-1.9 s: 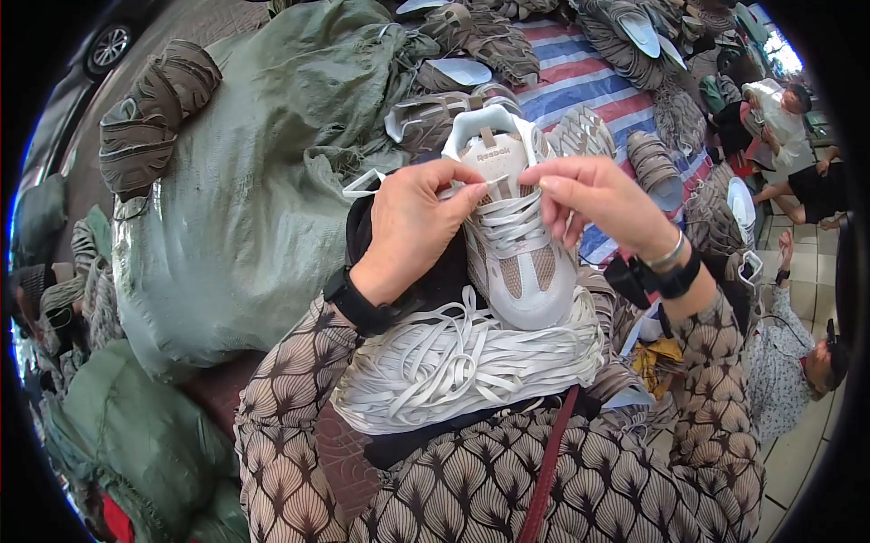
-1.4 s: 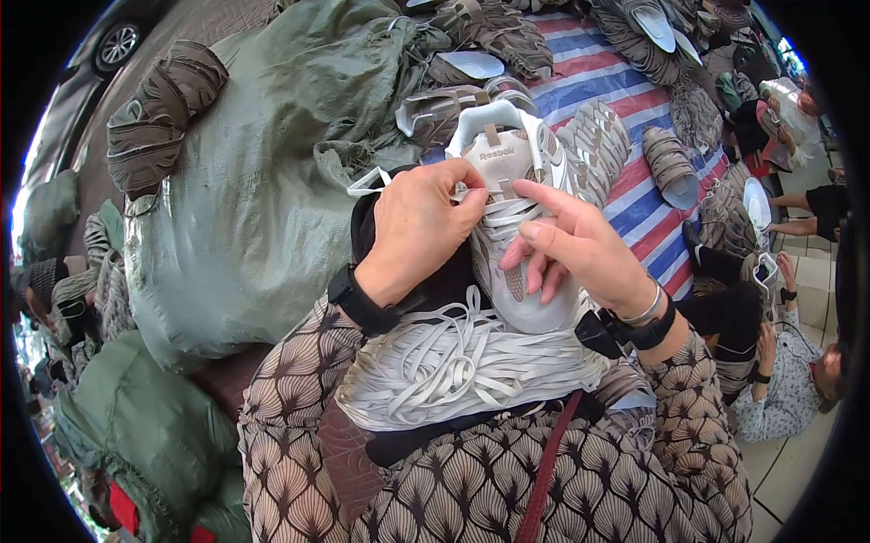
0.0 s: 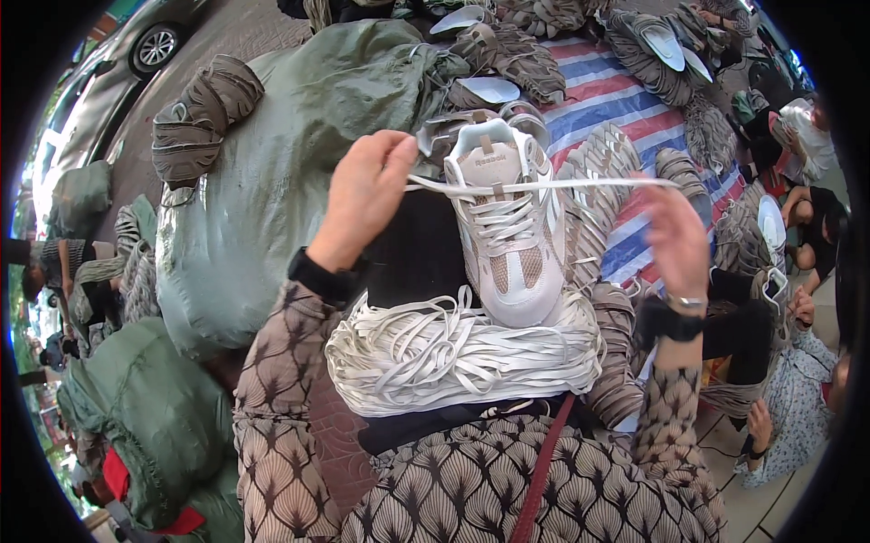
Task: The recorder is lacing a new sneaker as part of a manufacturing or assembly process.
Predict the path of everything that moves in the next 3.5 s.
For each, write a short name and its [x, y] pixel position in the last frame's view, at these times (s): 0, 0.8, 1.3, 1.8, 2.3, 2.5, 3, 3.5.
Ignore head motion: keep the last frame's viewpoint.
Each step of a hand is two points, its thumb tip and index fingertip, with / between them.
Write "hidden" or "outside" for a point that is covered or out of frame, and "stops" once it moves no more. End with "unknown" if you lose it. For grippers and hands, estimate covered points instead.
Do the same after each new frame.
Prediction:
white and beige sneaker: [506, 224] [526, 237] [520, 241] [518, 248] [531, 267] [529, 268] [528, 269] [510, 245]
white flat shoelace: [500, 191] [537, 213] [529, 228] [531, 233] [546, 235] [544, 237] [544, 237] [517, 217]
left hand: [408, 150]/[403, 150] [518, 216]/[510, 201] [516, 220]/[513, 211] [516, 233]/[510, 230] [532, 243]/[546, 234] [527, 243]/[543, 233] [524, 240]/[538, 230] [489, 182]/[513, 166]
right hand: [669, 205]/[652, 188] [583, 169]/[569, 156] [515, 154]/[524, 155] [540, 176]/[537, 181] [542, 187]/[529, 201] [538, 187]/[530, 200] [523, 186]/[517, 185] [511, 164]/[503, 148]

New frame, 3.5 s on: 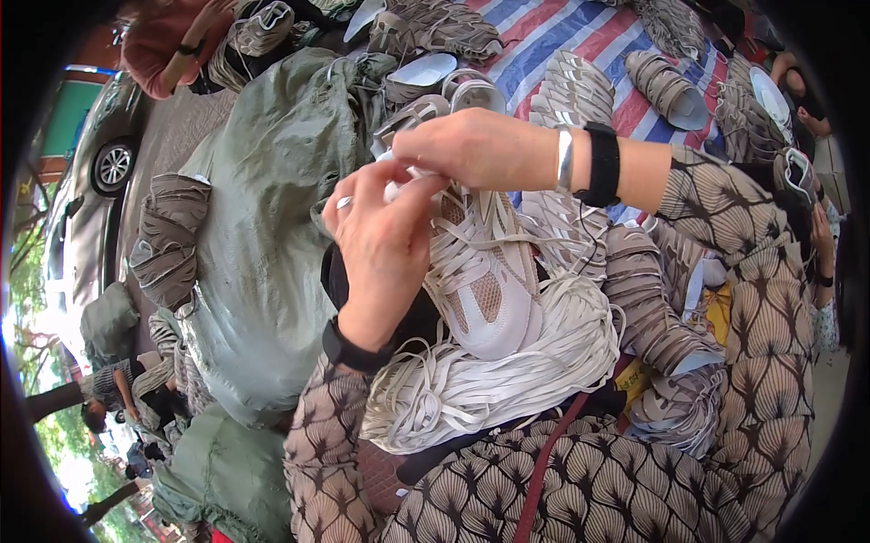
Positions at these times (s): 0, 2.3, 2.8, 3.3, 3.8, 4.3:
white and beige sneaker: [472, 255] [475, 235] [463, 234] stops
white flat shoelace: [459, 231] [451, 211] [337, 206] [461, 206] [449, 219] [462, 210]
left hand: [416, 206]/[430, 179] [203, 314]/[198, 333] [131, 388]/[142, 406] [421, 251]/[414, 274] [473, 285]/[436, 286] [428, 217]/[416, 212]
right hand: [432, 173]/[414, 164] [484, 124]/[477, 120] [284, 234]/[260, 214] [577, 154]/[561, 130] [468, 256]/[469, 261] [459, 196]/[459, 193]

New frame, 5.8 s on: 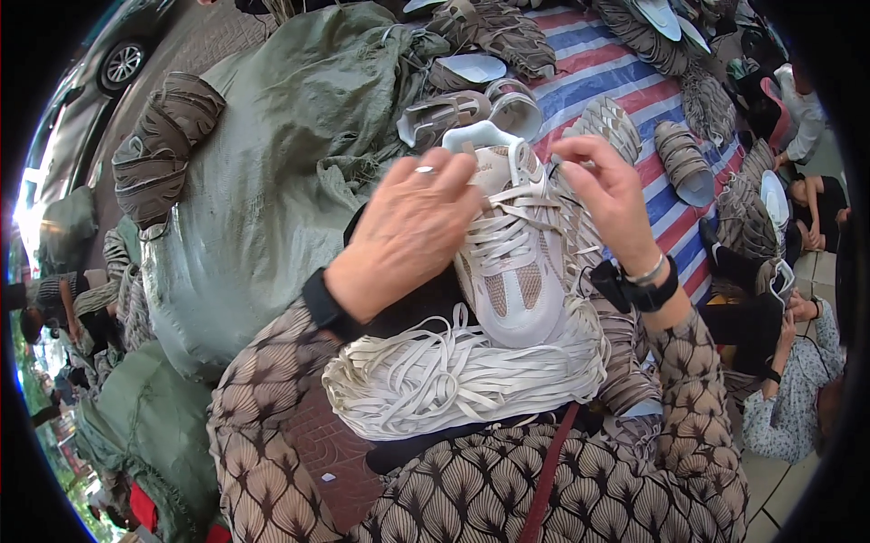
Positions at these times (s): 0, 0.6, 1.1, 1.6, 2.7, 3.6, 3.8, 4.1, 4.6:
white and beige sneaker: [503, 240] [508, 242] [508, 242] [508, 242] [518, 248] [526, 255] stops
white flat shoelace: [503, 201] [492, 214] [503, 210] [516, 213] [527, 213] [515, 225] [505, 223] [508, 214] [515, 213]
left hand: [451, 217]/[458, 207] [198, 348]/[194, 350] [190, 338]/[190, 347] [232, 247]/[234, 232] [462, 232]/[453, 237] [458, 51]/[461, 60] [476, 19]/[463, 18] [501, 6]/[515, 22] [522, 78]/[525, 67]
right hand: [567, 165]/[557, 151] [605, 258]/[601, 246] [700, 190]/[694, 180] [760, 199]/[756, 181] [574, 217]/[564, 200] [466, 25]/[465, 45] [454, 6]/[467, 27] outside [498, 86]/[482, 131]

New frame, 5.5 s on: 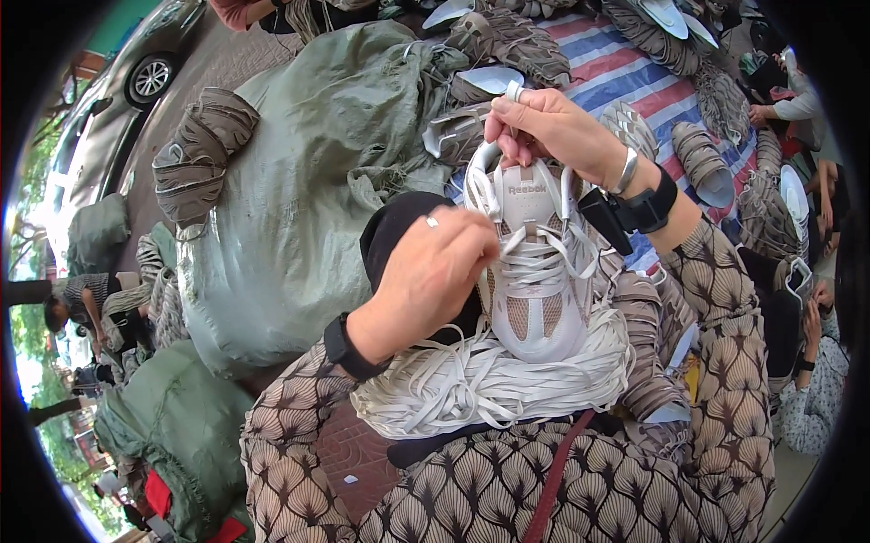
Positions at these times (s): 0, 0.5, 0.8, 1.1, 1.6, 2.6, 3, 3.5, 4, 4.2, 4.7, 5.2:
white flat shoelace: [530, 233] [517, 248] [510, 239] [521, 228] [526, 227] [519, 230] [524, 231] [525, 227] [526, 232] [522, 228] [531, 229] [548, 157]
left hand: [484, 264]/[492, 252] [471, 297]/[467, 286] [403, 192]/[399, 191] [396, 292]/[394, 272] [493, 255]/[475, 241] [483, 231]/[475, 228] [496, 229]/[475, 231] [477, 203]/[472, 202] [480, 266]/[463, 232] [509, 311]/[508, 282] [510, 312]/[522, 278] [549, 218]/[545, 205]
right hand: [493, 104]/[492, 144] [478, 107]/[479, 146] [492, 85]/[480, 123] [532, 9]/[511, 39] outside/[511, 0] [552, 228]/[559, 217] [561, 228]/[567, 221] [552, 217]/[551, 205] outside/[562, 10] outside outside outside

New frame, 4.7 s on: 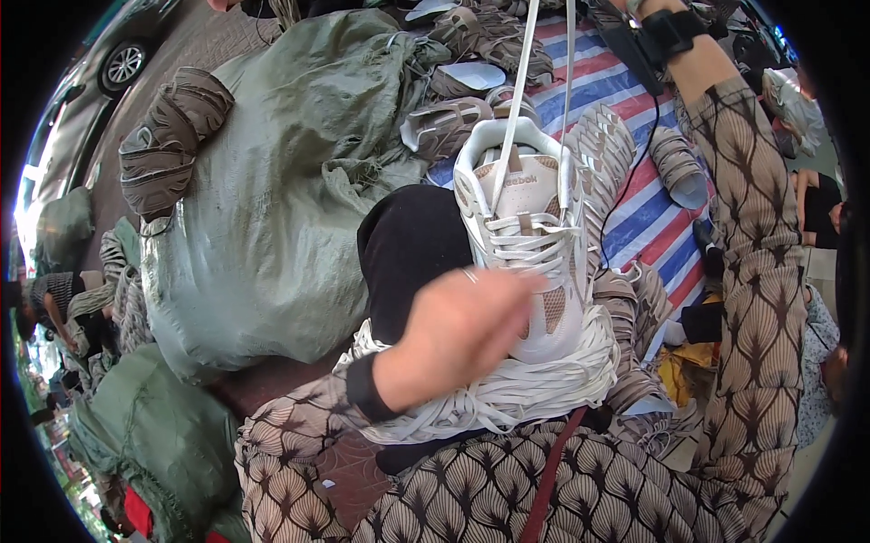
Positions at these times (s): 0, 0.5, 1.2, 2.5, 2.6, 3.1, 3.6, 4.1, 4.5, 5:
white and beige sneaker: [525, 244] [537, 263] [516, 245] [528, 247] stops
white flat shoelace: [523, 227] [551, 154] [517, 227] [524, 216] [527, 216] [531, 222] [519, 197] [502, 194] [524, 199] [515, 205]
left hand: [512, 310]/[527, 275] [554, 216]/[551, 203] [560, 350]/[590, 330] [461, 7]/[504, 23] [492, 3]/[537, 27] [271, 5]/outside [501, 219]/[486, 206] [392, 161]/[406, 152] [163, 216]/[166, 188] [275, 214]/[264, 193]
right hand: outside outside outside [562, 205]/[555, 188] [558, 203]/[550, 188] [767, 72]/[762, 75] [784, 108]/[764, 82] [788, 113]/[774, 94] [812, 154]/[803, 144] [650, 183]/[616, 132]

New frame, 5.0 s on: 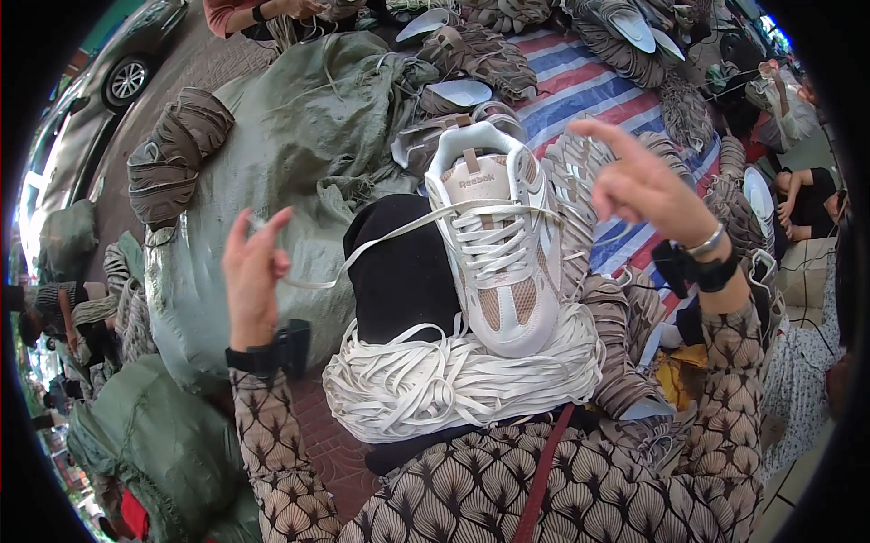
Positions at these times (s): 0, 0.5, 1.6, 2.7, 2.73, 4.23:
left hand: [266, 228]/[256, 209] [437, 223]/[434, 238] [472, 197]/[462, 201] [337, 160]/[355, 165] [318, 191]/[336, 196] [351, 142]/[352, 147]
right hand: [619, 179]/[583, 132] [549, 196]/[527, 177] [509, 179]/[518, 178] [658, 70]/[632, 55] [665, 91]/[638, 70] [553, 158]/[536, 162]

